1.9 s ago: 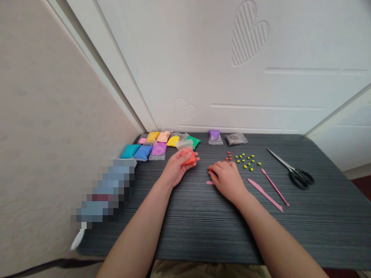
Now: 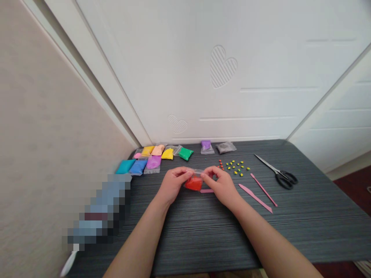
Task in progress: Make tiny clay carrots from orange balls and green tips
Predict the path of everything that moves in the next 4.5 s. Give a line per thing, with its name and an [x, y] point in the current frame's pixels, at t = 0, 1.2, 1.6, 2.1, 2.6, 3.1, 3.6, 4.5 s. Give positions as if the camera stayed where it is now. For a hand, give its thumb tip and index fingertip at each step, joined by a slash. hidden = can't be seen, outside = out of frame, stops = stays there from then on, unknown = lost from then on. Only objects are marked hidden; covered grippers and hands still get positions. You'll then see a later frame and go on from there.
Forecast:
bag of orange clay: [194, 181] [196, 182] [198, 180] [197, 180] [197, 180] [196, 179] [191, 177] [175, 166]
small orange clay ball: hidden hidden hidden hidden hidden hidden [203, 181] [204, 172]
left hand: [192, 173]/[194, 173] [196, 178]/[198, 178] [196, 178]/[198, 177] [195, 178]/[197, 177] [194, 176]/[195, 176] [191, 174]/[194, 173] [185, 167]/[189, 167] [168, 161]/[170, 161]

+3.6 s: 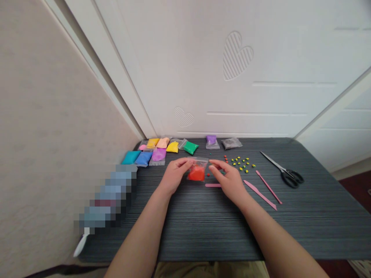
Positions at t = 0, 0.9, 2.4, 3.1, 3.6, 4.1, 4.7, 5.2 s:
bag of orange clay: [197, 171] [180, 159] [180, 159] stops
small orange clay ball: [209, 175] [211, 166] hidden [207, 176] stops
flat pink sculpting tool with curved tip: [215, 185] [215, 185] [226, 189] stops
left hand: [192, 161]/[195, 161] [174, 154]/[176, 154] [205, 177]/[205, 174] [182, 161]/[182, 160] [183, 160]/[182, 157] [177, 147]/[175, 144] [183, 142]/[181, 141] [184, 143]/[183, 145]
right hand: [212, 168]/[209, 164] [215, 166]/[209, 167] [214, 167]/[213, 168] [207, 178]/[206, 176] [207, 180]/[207, 176] [206, 179]/[206, 176] [207, 179]/[206, 176] [215, 170]/[211, 170]

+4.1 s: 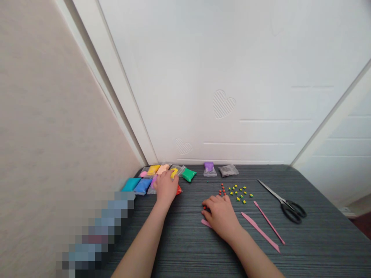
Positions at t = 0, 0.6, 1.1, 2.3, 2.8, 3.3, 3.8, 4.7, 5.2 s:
bag of orange clay: [177, 190] [177, 190] [177, 190] [177, 190] [177, 190] [177, 190] [178, 189] [192, 195] [197, 199]
small orange clay ball: [204, 208] [204, 207] [205, 207] [204, 199] [203, 201] [208, 205] stops
left hand: [177, 175]/[175, 171] [183, 169]/[181, 167] [183, 170]/[183, 172] [205, 203]/[205, 201] [206, 205]/[207, 204] [205, 207]/[210, 199] [180, 192]/[178, 189] [191, 193]/[194, 186] [194, 196]/[197, 188]
right hand: [203, 210]/[204, 207] [204, 210]/[203, 207] [211, 200]/[208, 199] [225, 200]/[221, 199] [225, 199]/[222, 199] [225, 199]/[222, 199] [225, 199]/[221, 200] [210, 197]/[205, 196] [211, 202]/[208, 204]

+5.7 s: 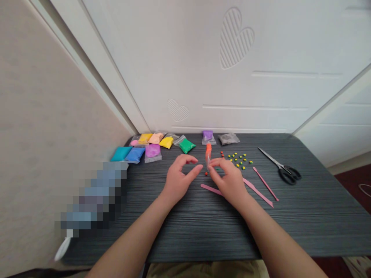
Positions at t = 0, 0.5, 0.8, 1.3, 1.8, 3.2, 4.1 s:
bag of orange clay: [209, 154] [198, 160] [198, 158] [205, 156] [207, 156] [201, 159] [199, 160]
left hand: [200, 167]/[197, 162] [202, 170]/[206, 170] [203, 171]/[205, 173] [203, 172]/[207, 174] [203, 173]/[207, 174] [205, 174]/[205, 179] [187, 156]/[188, 144]

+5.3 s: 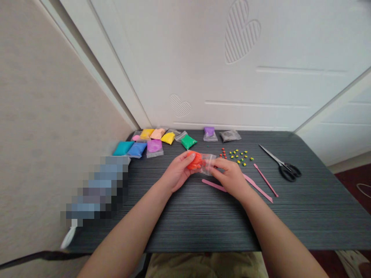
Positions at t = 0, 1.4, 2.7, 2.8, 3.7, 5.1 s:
bag of orange clay: [199, 162] [202, 165] [201, 165] [201, 165] [186, 152] [180, 148]
left hand: [195, 155]/[201, 156] [202, 163]/[204, 160] [200, 161]/[203, 160] [199, 161]/[203, 159] [181, 149]/[184, 147] [174, 145]/[177, 143]
right hand: [209, 169]/[202, 164] [210, 167]/[205, 166] [210, 169]/[204, 168] [210, 169]/[205, 168] [223, 156]/[220, 162] [210, 175]/[211, 170]

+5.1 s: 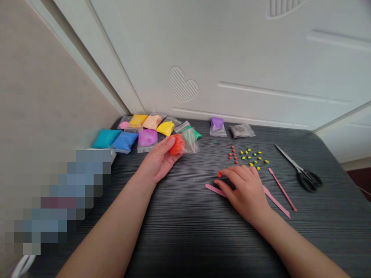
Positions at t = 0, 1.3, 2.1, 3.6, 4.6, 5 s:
bag of orange clay: [182, 144] [184, 145] [182, 145] [205, 165] [212, 172] [215, 175]
small orange clay ball: [220, 175] [224, 172] hidden [223, 184] [223, 184] hidden
left hand: [174, 140]/[178, 137] [177, 143]/[181, 139] [176, 144]/[179, 138] [207, 171]/[206, 157] [214, 179]/[219, 172] [218, 181]/[217, 175]
right hand: [219, 182]/[219, 175] [230, 180]/[222, 169] [229, 167]/[219, 165] [225, 175]/[221, 172] [235, 172]/[232, 173] [235, 172]/[232, 162]

